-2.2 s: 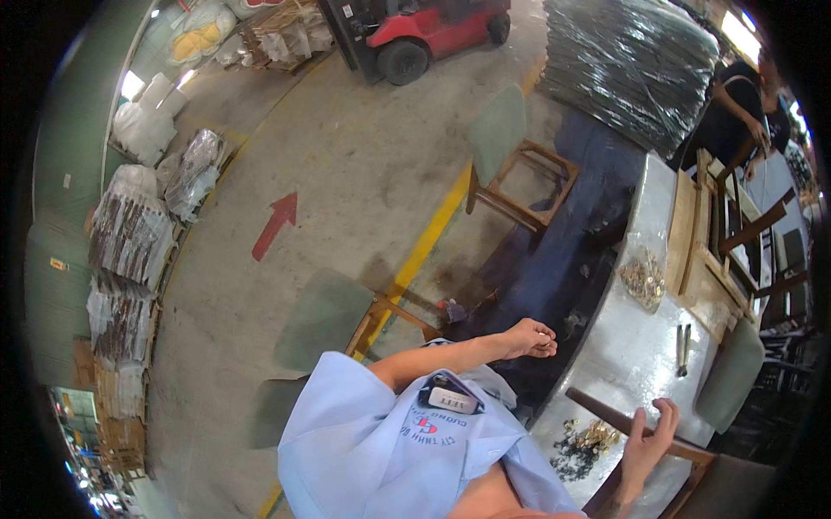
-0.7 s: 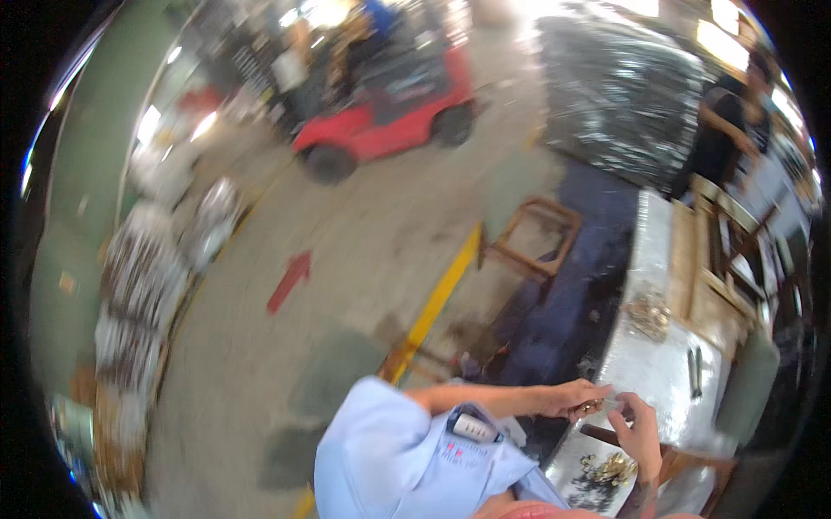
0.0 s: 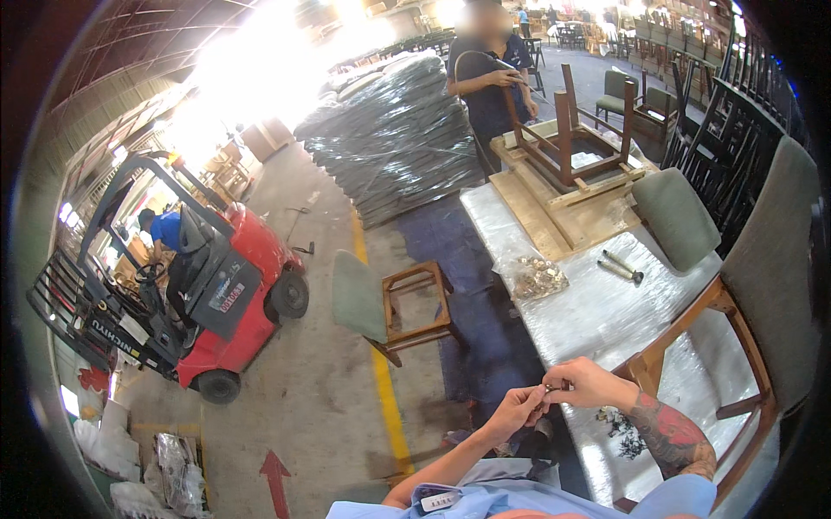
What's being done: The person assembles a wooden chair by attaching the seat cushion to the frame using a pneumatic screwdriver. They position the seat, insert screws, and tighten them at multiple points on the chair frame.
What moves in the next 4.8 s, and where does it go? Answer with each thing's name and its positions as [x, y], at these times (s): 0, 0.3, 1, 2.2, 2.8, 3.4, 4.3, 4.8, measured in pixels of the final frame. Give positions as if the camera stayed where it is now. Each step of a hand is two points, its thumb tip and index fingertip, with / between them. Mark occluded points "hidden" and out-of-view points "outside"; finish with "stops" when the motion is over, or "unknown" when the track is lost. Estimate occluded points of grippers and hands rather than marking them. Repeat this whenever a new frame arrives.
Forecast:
small brass bracket: [551, 388] [556, 368] [550, 357] [762, 345] [759, 354] [758, 351] [756, 346] [757, 343]
small brass bracket: hidden hidden [540, 389] [696, 287] [719, 280] [715, 274] [724, 278] [724, 278]
small brass bracket: hidden hidden hidden hidden hidden hidden [669, 270] [626, 265]
left hand: [541, 389]/[547, 406] [545, 394]/[551, 391] [534, 386]/[536, 382] [694, 280]/[692, 281] [716, 280]/[709, 277] [711, 271]/[700, 270] [672, 248]/[673, 255] [619, 241]/[634, 248]
right hand: [550, 399]/[550, 389] [557, 373]/[557, 368] [554, 363]/[550, 360] [762, 348]/[764, 345] [758, 354]/[759, 358] [758, 347]/[760, 363] [757, 347]/[758, 354] [754, 348]/[759, 344]

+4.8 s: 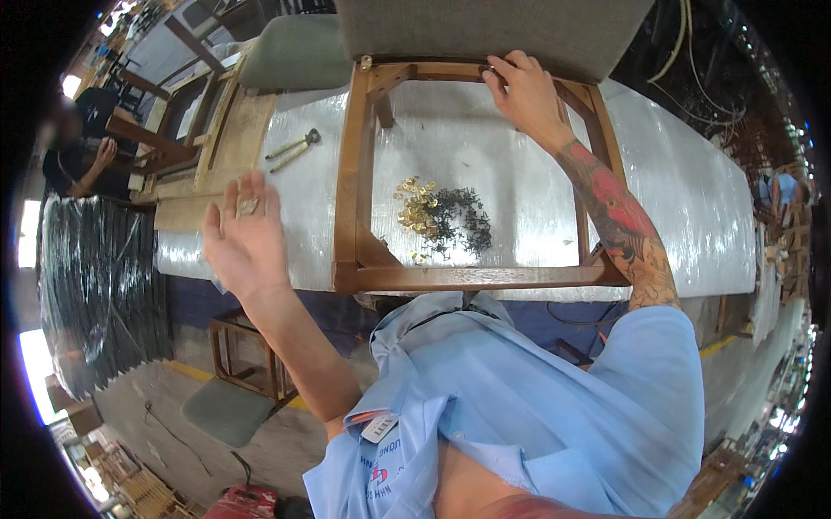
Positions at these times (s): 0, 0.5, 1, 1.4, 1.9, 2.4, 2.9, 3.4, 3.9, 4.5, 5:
pneumatic screwdriver: hidden hidden [630, 215] [619, 227] [611, 235] [605, 248] [604, 285] [670, 305] [557, 223] [408, 266] [372, 293]
small brass bracket: [247, 205] [442, 173] [603, 107] [594, 89] stops
handful of black screws: hidden hidden hidden [457, 236] [461, 241] [456, 218] [464, 215] [469, 219] [404, 251] [323, 293] [308, 230]
left hand: [214, 204]/[235, 181] [360, 128]/[428, 114] [366, 319]/[385, 323] [464, 266]/[463, 240] [469, 256]/[472, 251] [452, 211]/[464, 214] [465, 196]/[485, 201] [468, 193]/[484, 204] [426, 285]/[430, 288] [306, 286]/[319, 281] [274, 210]/[286, 212]
right hand: [491, 74]/[495, 64] [443, 172]/[432, 152] [606, 108]/[606, 106] [614, 98]/[611, 101] [607, 214]/[614, 218] [601, 239]/[606, 244] [602, 295]/[594, 293] [692, 312]/[691, 278] [595, 199]/[562, 194] [420, 226]/[408, 253] [352, 280]/[338, 306]

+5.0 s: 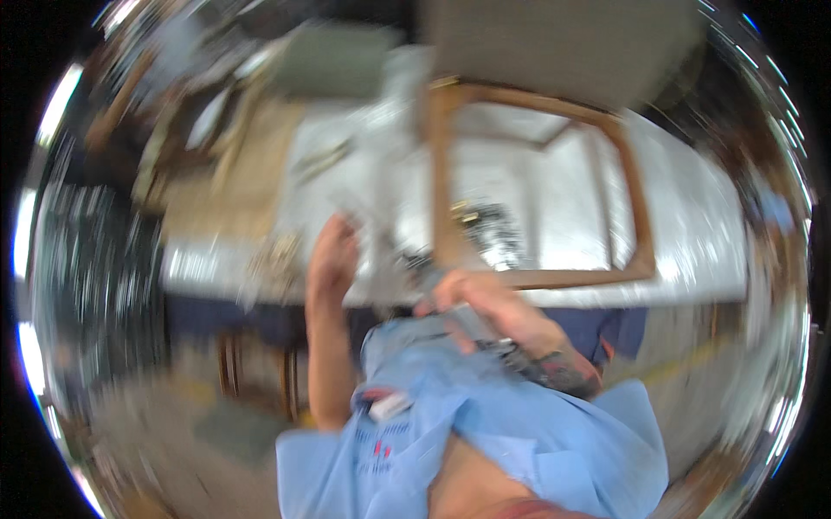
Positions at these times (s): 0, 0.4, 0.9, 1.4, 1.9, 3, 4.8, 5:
pneumatic screwdriver: [448, 301] [467, 281] [500, 263] [473, 220] [447, 213] [453, 231] [476, 232] [478, 228]
handful of black screws: [355, 245] [346, 187] [374, 159] [367, 117] [354, 121] hidden hidden hidden
left hand: [330, 222]/[342, 225] [350, 164]/[361, 164] [386, 130]/[395, 134] [375, 72]/[385, 84] [369, 77]/[375, 89] [372, 109]/[395, 118] [431, 92]/[421, 128] [433, 89]/[422, 124]
right hand: [465, 285]/[441, 312] [479, 247]/[449, 271] [515, 224]/[484, 245] [485, 183]/[455, 212] [458, 177]/[432, 207] [469, 177]/[450, 194] [480, 177]/[460, 197] [480, 174]/[461, 195]

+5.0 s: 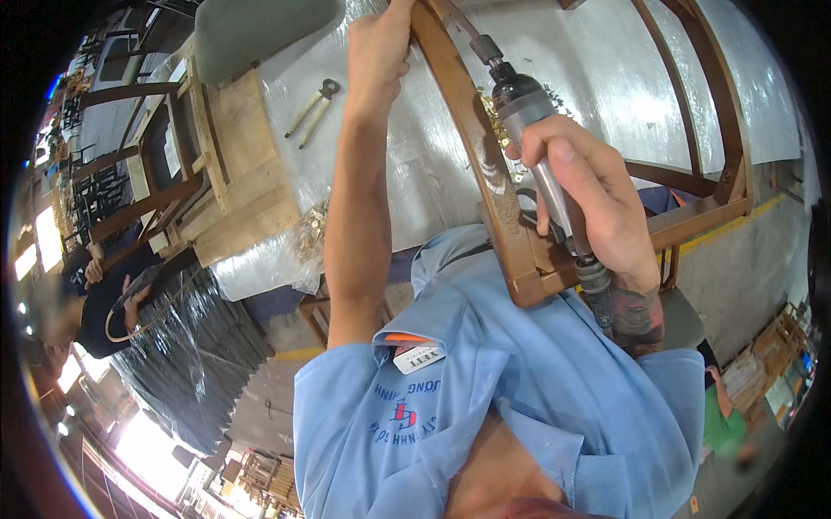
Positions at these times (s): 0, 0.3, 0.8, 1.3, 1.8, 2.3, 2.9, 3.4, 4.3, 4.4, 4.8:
pneumatic screwdriver: [545, 162] [551, 156] [550, 157] [550, 158] [533, 153] [515, 135] [504, 118] [488, 98] [483, 96] [492, 106] [553, 152]
left hand: outside/[413, 34] outside/[416, 23] outside/[411, 19] outside/[418, 20] outside/[412, 27] outside/[412, 27] outside/[416, 23] outside/[417, 17] outside/[412, 21] outside/[415, 23] [392, 110]/[401, 98]
right hand: [555, 140]/[527, 166] [565, 136]/[532, 160] [562, 136]/[531, 164] [562, 133]/[529, 163] [540, 128]/[515, 164] [509, 110]/[488, 149] [478, 96]/[477, 137] [461, 73]/[466, 115] [464, 68]/[463, 102] [471, 66]/[468, 100] [555, 100]/[531, 121]

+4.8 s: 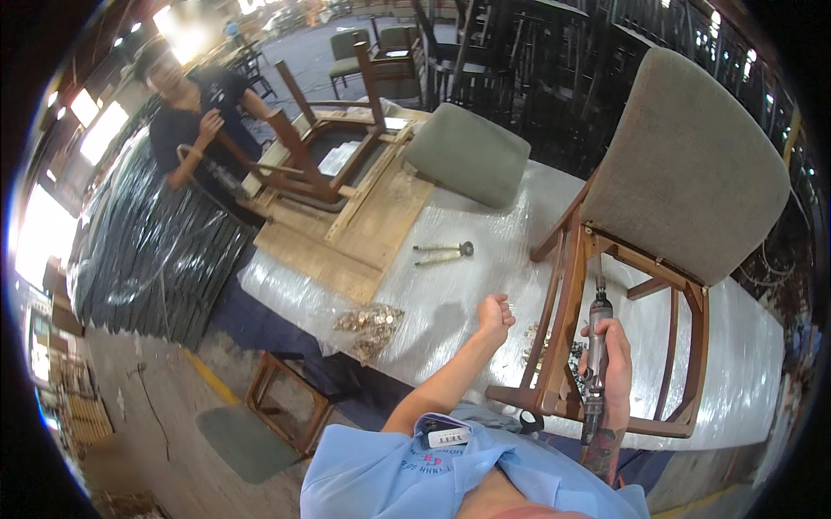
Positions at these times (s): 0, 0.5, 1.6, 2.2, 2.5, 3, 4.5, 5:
pneumatic screwdriver: [597, 350] [646, 391] [672, 385] [693, 397] [680, 395] [683, 393] [678, 393] [675, 391]
left hand: [499, 294]/[507, 292] [518, 330]/[519, 327] [641, 257]/[640, 260] [680, 274]/[673, 282] [675, 279]/[667, 289] [672, 280]/[665, 291] [670, 277]/[663, 289] [674, 285]/[666, 296]
right hand: [612, 325]/[595, 332] [656, 381]/[644, 385] [676, 385]/[663, 378] [697, 396]/[678, 408] [684, 392]/[666, 403] [687, 392]/[668, 401] [679, 395]/[665, 401] [676, 396]/[661, 397]

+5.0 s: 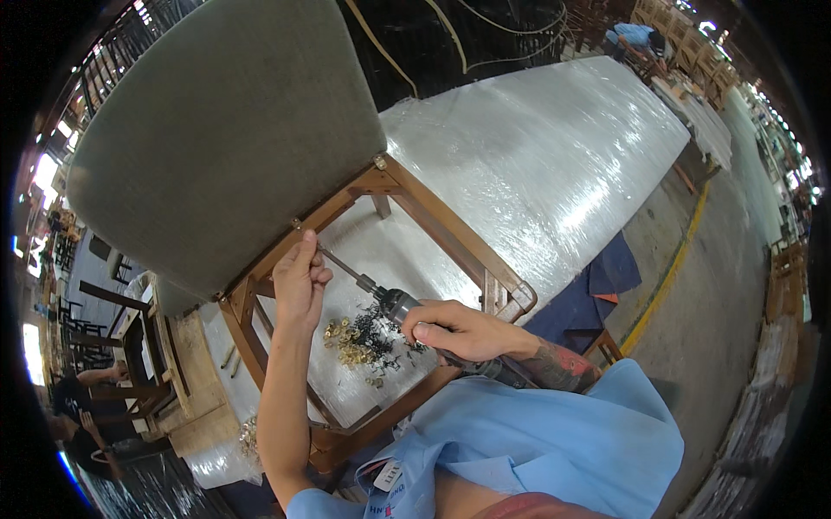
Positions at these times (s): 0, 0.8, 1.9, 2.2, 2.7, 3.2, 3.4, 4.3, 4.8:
pneumatic screwdriver: [418, 320] [417, 319] [444, 291] [433, 284] [431, 281] [434, 269] [431, 286] [449, 292] [424, 320]
left hand: [308, 231]/[318, 245] [314, 236]/[323, 247] [370, 243]/[376, 241] [361, 237]/[370, 221] [369, 224]/[376, 220] [372, 224]/[374, 224] [370, 222]/[367, 227] [313, 206]/[353, 207] [301, 232]/[330, 237]
right hand: [415, 331]/[409, 341] [413, 331]/[408, 342] [452, 279]/[437, 291] [446, 276]/[433, 287] [432, 289]/[426, 285] [444, 283]/[435, 265] [433, 289]/[426, 284] [447, 292]/[442, 296] [414, 333]/[406, 331]

